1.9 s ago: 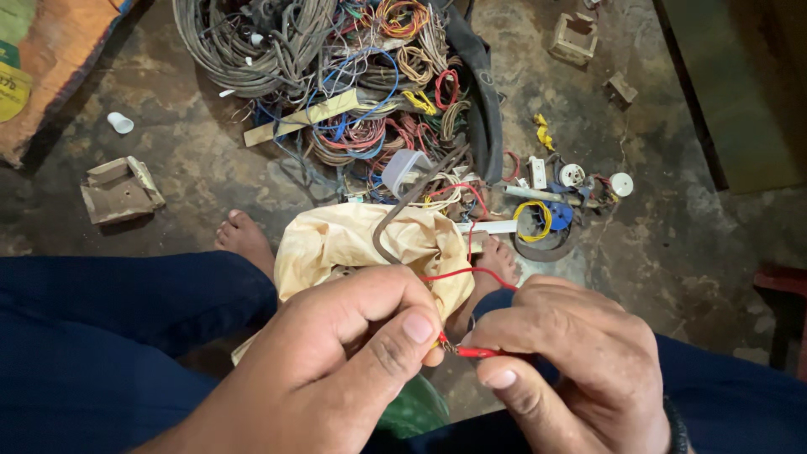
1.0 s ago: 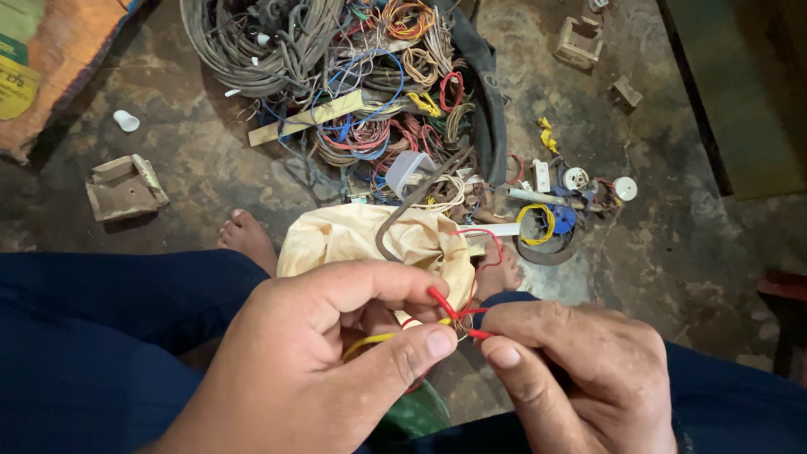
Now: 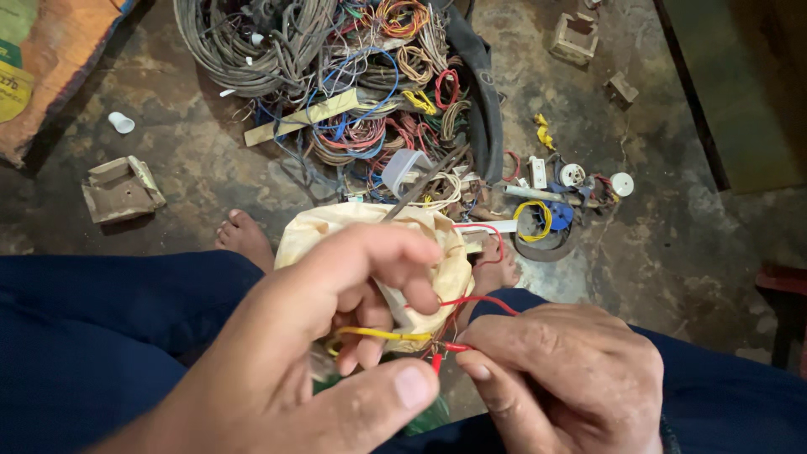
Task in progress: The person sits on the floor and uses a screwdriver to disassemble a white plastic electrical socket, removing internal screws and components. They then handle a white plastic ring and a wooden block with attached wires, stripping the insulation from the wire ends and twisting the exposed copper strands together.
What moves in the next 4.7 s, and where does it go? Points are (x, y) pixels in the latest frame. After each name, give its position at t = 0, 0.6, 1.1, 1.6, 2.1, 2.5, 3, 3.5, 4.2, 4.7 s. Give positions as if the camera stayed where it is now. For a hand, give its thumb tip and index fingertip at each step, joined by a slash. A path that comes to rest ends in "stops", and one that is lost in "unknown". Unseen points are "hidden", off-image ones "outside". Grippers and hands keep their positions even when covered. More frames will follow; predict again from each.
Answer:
thin red wire: (477, 299) (464, 297) (437, 316) (455, 319) (478, 289) (474, 288) (469, 308) (456, 313) (455, 318) (453, 324)
wooden socket box with white faceplate and yellow wires: hidden (317, 248) (284, 243) (231, 259) (278, 260) (303, 260) (286, 252) (245, 288) (266, 275) (255, 281)
left hand: (418, 383)/(441, 284) (429, 404)/(411, 351) (413, 387)/(375, 353) (405, 366)/(391, 361) (421, 403)/(437, 349) (424, 387)/(438, 335) (424, 379)/(428, 325) (427, 358)/(439, 285) (435, 369)/(422, 325) (427, 366)/(412, 355)
right hand: (465, 356)/(473, 338) (459, 354)/(463, 337) (457, 355)/(450, 346) (458, 384)/(456, 372) (457, 364)/(470, 345) (461, 374)/(485, 356) (473, 370)/(488, 360) (473, 353)/(487, 356) (476, 355)/(495, 363) (473, 349)/(485, 362)

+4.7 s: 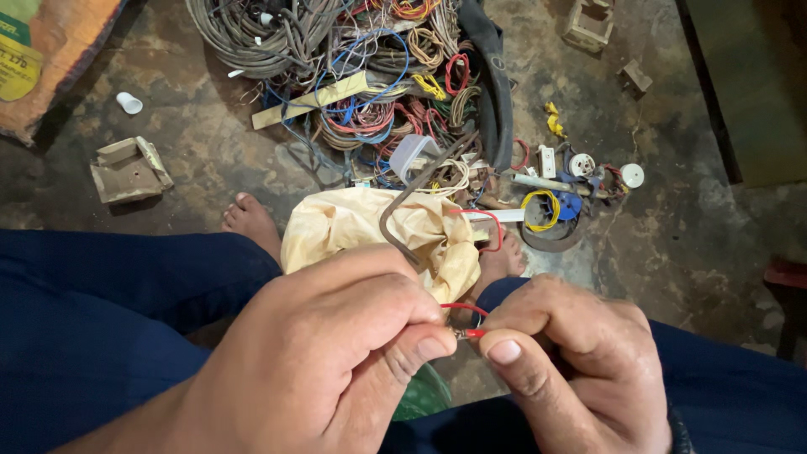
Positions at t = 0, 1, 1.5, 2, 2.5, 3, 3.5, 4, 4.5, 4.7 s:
thin red wire: (469, 308) (566, 258) (654, 262) (522, 269) (528, 262) (457, 286) (610, 214) outside (450, 10) (450, 10)
wooden socket box with white faceplate and yellow wires: (276, 258) (255, 268) (24, 148) (302, 257) (355, 346) (299, 283) (293, 221) (372, 292) (395, 340) (407, 333)
left hand: (446, 347)/(429, 337) (459, 385)/(380, 370) (193, 243)/(150, 292) (323, 242)/(342, 259) (397, 279)/(413, 291) (424, 320)/(425, 316) (374, 245)/(382, 260) (378, 249)/(391, 263) (381, 209)/(405, 214) (362, 173)/(387, 175)
right hand: (488, 334)/(499, 348) (517, 360)/(592, 355) (737, 260)/(731, 284) (590, 265)/(550, 249) (582, 249)/(552, 235) (436, 310)/(438, 297) (744, 190)/(716, 191) (540, 235)/(561, 192) (409, 401)/(409, 223) (426, 422)/(403, 240)

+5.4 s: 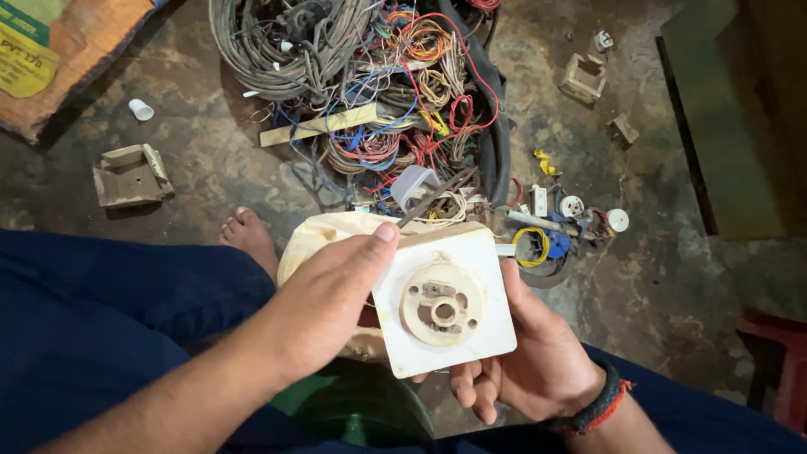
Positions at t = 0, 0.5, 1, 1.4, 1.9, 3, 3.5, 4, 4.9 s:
wooden socket box with white faceplate and yellow wires: (443, 300) (449, 288) (443, 279) (428, 280) (445, 316) (432, 283) (434, 279) (420, 261) (346, 182)
left hand: (383, 232)/(420, 271) (463, 342)/(443, 239) (453, 310)/(412, 238) (358, 239)/(416, 242) (393, 265)/(455, 282) (419, 245)/(461, 265) (397, 239)/(458, 246) (408, 239)/(438, 228) (354, 153)/(378, 149)
right hand: (518, 267)/(433, 300) (526, 268)/(441, 288) (533, 269)/(434, 303) (569, 335)/(538, 343) (572, 341)/(556, 353) (477, 360)/(465, 336) (489, 355)/(480, 384) (472, 341)/(473, 371) (504, 268)/(494, 288)

